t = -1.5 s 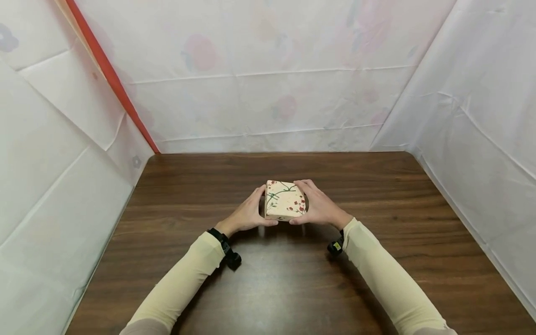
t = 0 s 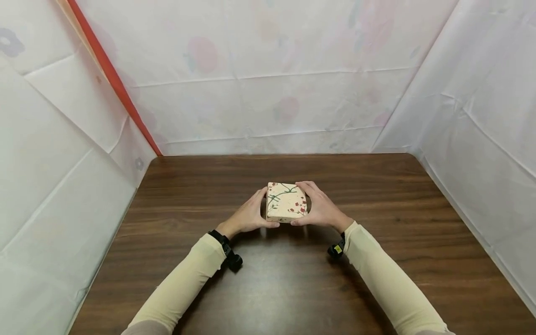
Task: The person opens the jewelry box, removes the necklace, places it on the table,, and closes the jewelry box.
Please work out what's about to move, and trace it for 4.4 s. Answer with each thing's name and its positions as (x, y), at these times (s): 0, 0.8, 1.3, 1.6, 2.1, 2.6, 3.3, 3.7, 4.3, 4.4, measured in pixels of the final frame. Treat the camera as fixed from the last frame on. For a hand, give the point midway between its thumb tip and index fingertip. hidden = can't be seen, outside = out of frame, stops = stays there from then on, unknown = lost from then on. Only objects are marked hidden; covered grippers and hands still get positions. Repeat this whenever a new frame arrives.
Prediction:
floral cream box lid: (286, 201) (285, 201) (287, 202) (287, 201) (288, 201) (288, 200) (287, 197) (287, 197) (292, 193) (293, 192)

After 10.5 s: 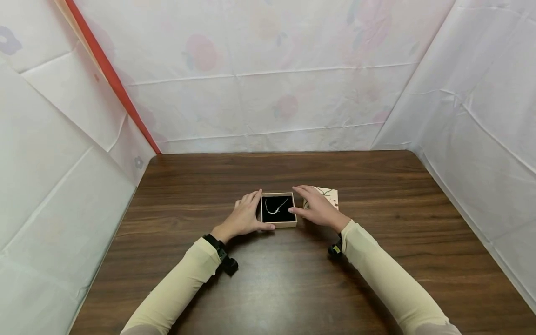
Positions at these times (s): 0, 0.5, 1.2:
right hand: (284, 199) (276, 202) (269, 209)

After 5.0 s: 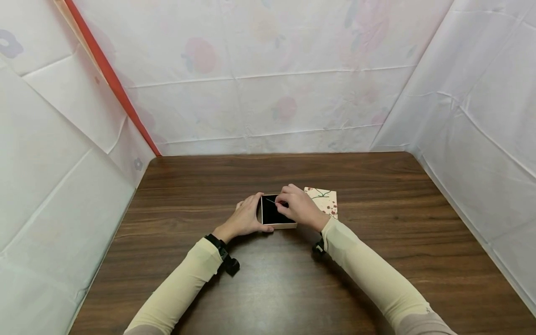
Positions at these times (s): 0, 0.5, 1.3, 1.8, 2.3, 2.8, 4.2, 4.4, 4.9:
thin silver necklace: (275, 203) (275, 201) (277, 199) (276, 199) (277, 198) (277, 195) (278, 191) stops
right hand: (269, 205) (269, 203) (272, 201) (271, 200) (271, 199) (272, 197) (274, 190) stops

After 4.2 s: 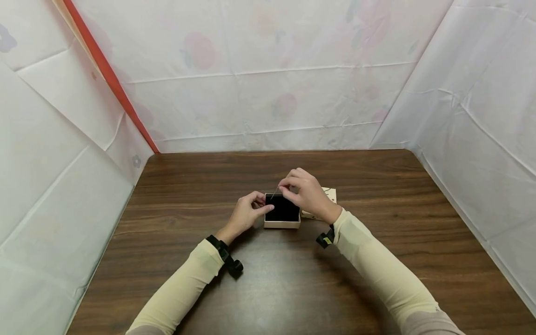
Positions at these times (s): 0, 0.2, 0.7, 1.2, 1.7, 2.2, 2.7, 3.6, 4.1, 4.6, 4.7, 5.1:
thin silver necklace: (277, 189) (278, 188) (278, 188) (279, 184) (280, 178) (280, 177) (282, 174) (282, 171) (282, 169) (283, 168) (286, 165) (290, 162)
right hand: (273, 188) (274, 187) (273, 188) (275, 183) (276, 178) (276, 176) (278, 173) (277, 170) (278, 167) (280, 164) (281, 162) (288, 154)

